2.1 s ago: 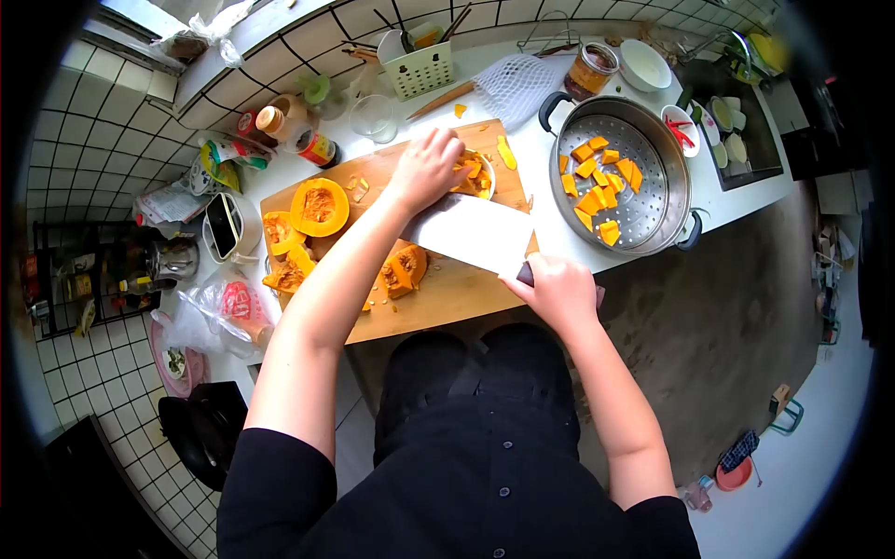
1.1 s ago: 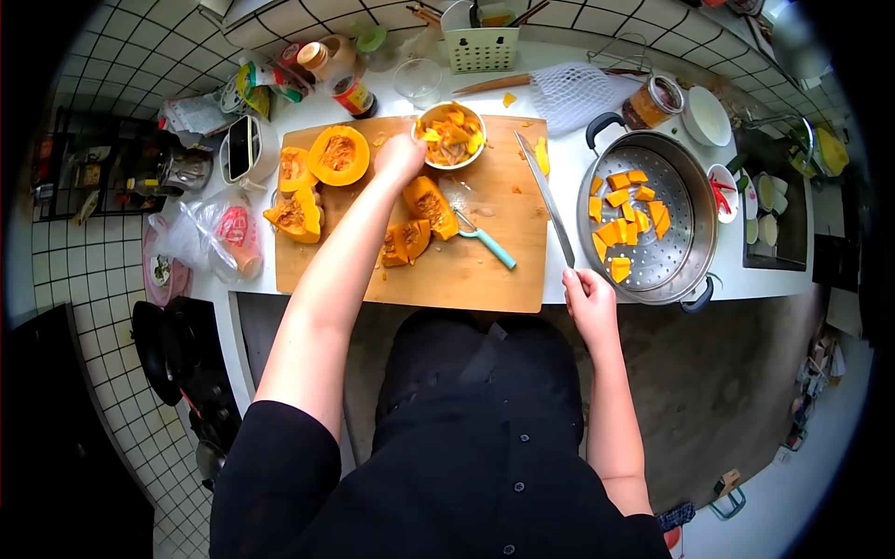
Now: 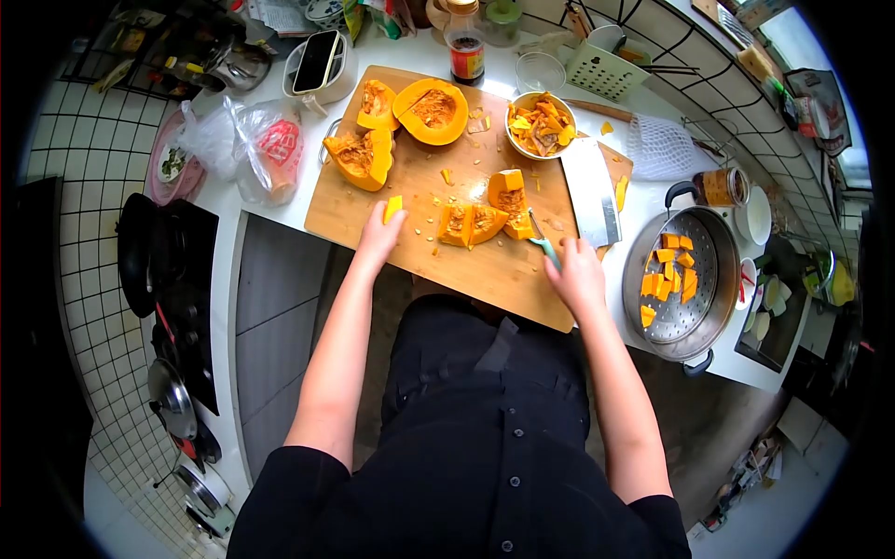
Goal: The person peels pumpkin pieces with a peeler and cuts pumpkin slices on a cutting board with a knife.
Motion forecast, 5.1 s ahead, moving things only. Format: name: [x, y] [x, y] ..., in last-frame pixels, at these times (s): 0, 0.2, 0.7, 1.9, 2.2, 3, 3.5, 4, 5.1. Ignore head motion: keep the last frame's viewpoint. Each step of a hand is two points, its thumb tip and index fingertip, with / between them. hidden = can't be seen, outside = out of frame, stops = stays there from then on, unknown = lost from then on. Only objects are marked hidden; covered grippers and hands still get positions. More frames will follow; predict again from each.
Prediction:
teal vegetable peeler: [543, 242] [540, 247] [433, 209] [408, 208] [395, 216] [423, 209] [396, 223] [403, 220] [421, 181]
small pumpkin wedge: [393, 210] [393, 221] [384, 207] [374, 211] [374, 223] [362, 216] [371, 218] [373, 225] [376, 213]
left hand: [404, 213]/[396, 210] [390, 203]/[408, 218] [373, 197]/[400, 209] [365, 201]/[388, 205] [365, 204]/[387, 228] [345, 185]/[378, 218] [351, 178]/[382, 196] [360, 190]/[378, 218] [387, 228]/[395, 197]
right hand: [549, 260]/[567, 248] [543, 259]/[553, 255] [425, 239]/[427, 241] [399, 235]/[408, 233] [387, 247]/[396, 245] [412, 235]/[424, 238] [393, 249]/[408, 247] [406, 242]/[418, 240] [393, 216]/[398, 214]

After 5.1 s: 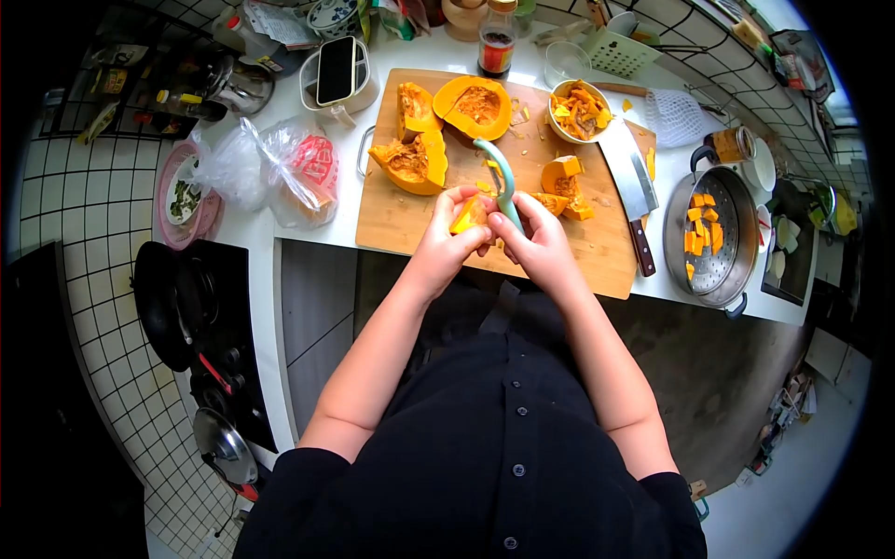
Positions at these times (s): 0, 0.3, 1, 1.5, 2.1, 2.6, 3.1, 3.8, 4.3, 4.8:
teal vegetable peeler: [502, 179] [488, 199] [477, 222] [540, 198] [475, 213] [477, 208] [475, 214] stops
small pumpkin wedge: [471, 215] [457, 213] [465, 213] [463, 240] [462, 214] [465, 209] [465, 220] stops
left hand: [488, 228]/[484, 197] [482, 226]/[477, 203] [459, 229]/[473, 211] [445, 228]/[467, 214] [424, 185]/[472, 187] [449, 204]/[470, 176] [449, 211]/[478, 194] [437, 210]/[457, 207] [432, 211]/[455, 208] [437, 218]/[452, 209]
right hand: [494, 216]/[492, 214] [501, 234]/[501, 234] [490, 262]/[496, 241] [540, 230]/[546, 237] [488, 254]/[493, 248] [485, 253]/[498, 249] [484, 252]/[499, 247] [477, 251]/[496, 250] stops

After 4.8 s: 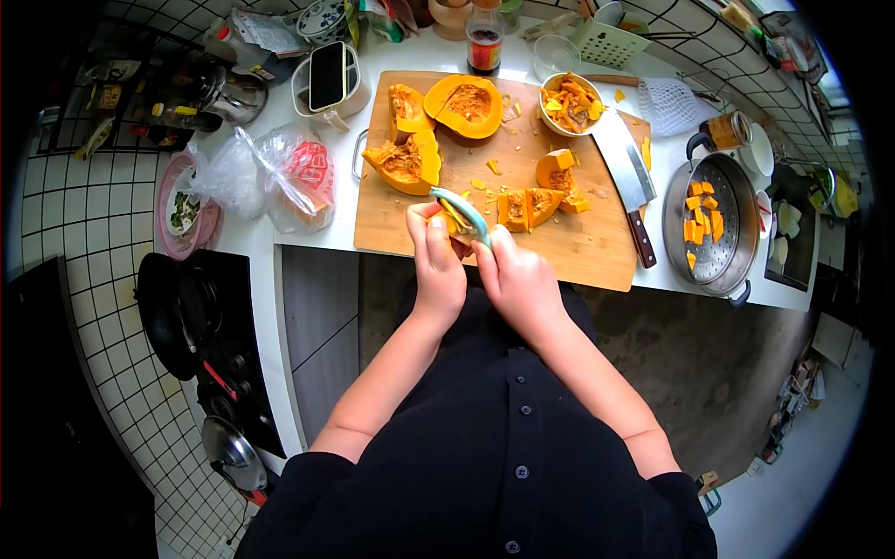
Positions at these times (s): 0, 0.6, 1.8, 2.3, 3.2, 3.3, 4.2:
teal vegetable peeler: [464, 211] [465, 208] [471, 213] [501, 200] [474, 211] [534, 189] [478, 198]
left hand: [429, 216]/[444, 207] [429, 212]/[443, 206] [427, 200]/[446, 204] [428, 207]/[441, 220] [432, 204]/[443, 211] [417, 207]/[429, 213] [438, 197]/[440, 207]
right hand: [473, 248]/[494, 251] [476, 243]/[497, 246] [484, 252]/[499, 253] [509, 237]/[522, 239] [488, 246]/[505, 249] [535, 220]/[543, 230] [485, 232]/[507, 239]

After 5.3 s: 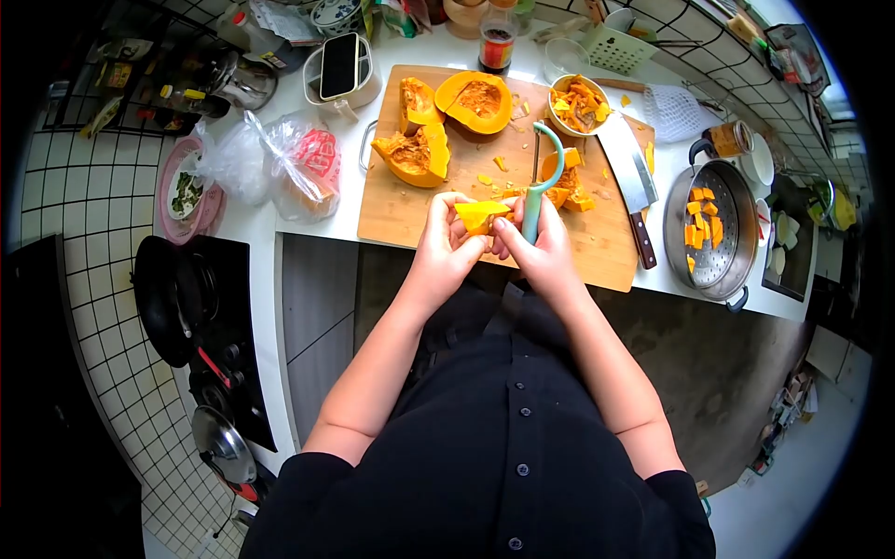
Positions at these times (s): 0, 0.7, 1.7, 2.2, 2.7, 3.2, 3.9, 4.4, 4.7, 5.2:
teal vegetable peeler: [541, 179] [538, 164] [491, 198] [483, 188] [484, 173] [502, 166] [479, 197] [477, 194] [477, 191] [481, 187]
small pumpkin wedge: [480, 215] [463, 202] [478, 194] [468, 189] [463, 184] [454, 183] [463, 198] stops
left hand: [482, 232]/[473, 205] [430, 184]/[482, 194] [443, 180]/[490, 174] [432, 177]/[481, 174] [430, 179]/[470, 186] [417, 164]/[472, 174] [431, 167]/[485, 180] [421, 173]/[471, 180] [424, 175]/[476, 183] [428, 182]/[473, 194]
right hand: [498, 221]/[514, 220] [515, 203]/[530, 199] [496, 240]/[511, 239] [490, 221]/[515, 221] [491, 209]/[505, 198] [508, 203]/[518, 209] [493, 229]/[510, 227] [486, 224]/[508, 224] [495, 219]/[515, 219] [491, 217]/[514, 216]

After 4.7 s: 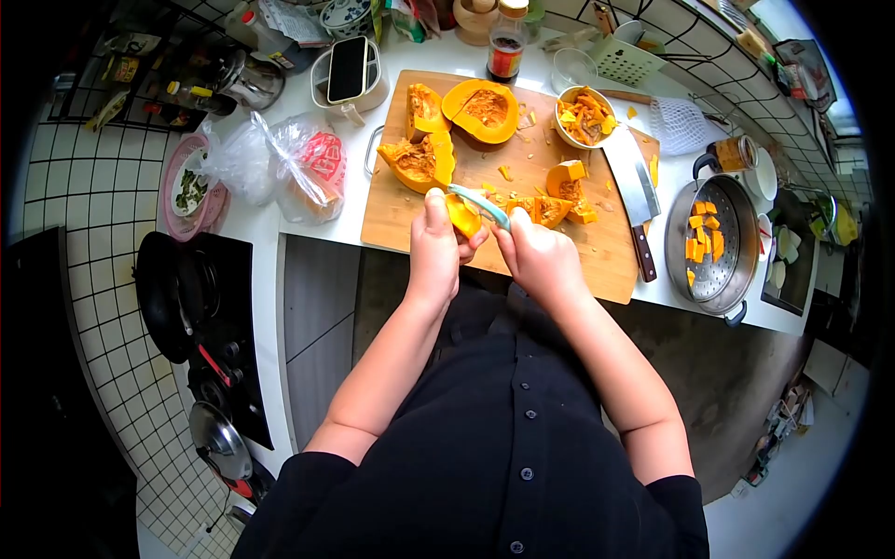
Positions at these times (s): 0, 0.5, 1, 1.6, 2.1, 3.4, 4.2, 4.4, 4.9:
teal vegetable peeler: [481, 203] [486, 199] [482, 198] [566, 151] [484, 220] [550, 188] [608, 214] [609, 223] [603, 233]
small pumpkin wedge: [464, 215] [468, 216] [465, 215] [471, 237] [460, 221] [504, 229] [478, 229] stops
left hand: [429, 186]/[480, 195] [433, 193]/[478, 206] [430, 194]/[474, 203] [434, 218]/[481, 213] [433, 192]/[472, 213] [500, 245]/[515, 202] [477, 230]/[470, 220] [467, 229]/[456, 221] [469, 232]/[457, 224]
right hand: [499, 232]/[518, 232] [495, 229]/[517, 229] [492, 228]/[515, 229] [562, 183]/[570, 194] [497, 254]/[516, 255] [536, 202]/[532, 221] [603, 232]/[610, 228] [611, 243]/[619, 236] [634, 238]/[645, 227]

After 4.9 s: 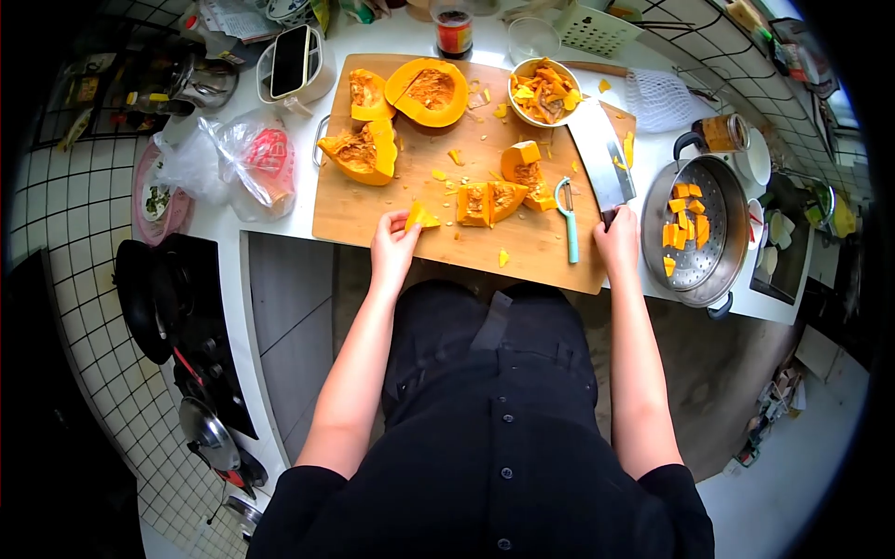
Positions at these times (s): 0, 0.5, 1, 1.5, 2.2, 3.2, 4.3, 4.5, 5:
cleaver with dark wooden handle: [603, 165] [635, 175] [447, 256] [417, 257] [418, 232] [447, 244] [622, 172] [614, 166] [609, 165]
small pumpkin wedge: [421, 217] [425, 222] [428, 220] [421, 223] [421, 220] [442, 213] [416, 220] [437, 217] [448, 222]
left hand: [417, 223]/[406, 214] [419, 235]/[410, 223] [418, 235]/[412, 230] [413, 235]/[409, 230] [417, 234]/[413, 229] [447, 228]/[436, 212] [432, 231]/[411, 205] [445, 233]/[431, 204] [472, 226]/[453, 212]
right hand: [604, 224]/[617, 212] [630, 223]/[633, 241] [494, 302]/[493, 330] [460, 296]/[461, 326] [448, 273]/[456, 307] [484, 293]/[478, 328] [618, 229]/[627, 237] [611, 215]/[620, 216] [594, 220]/[611, 214]

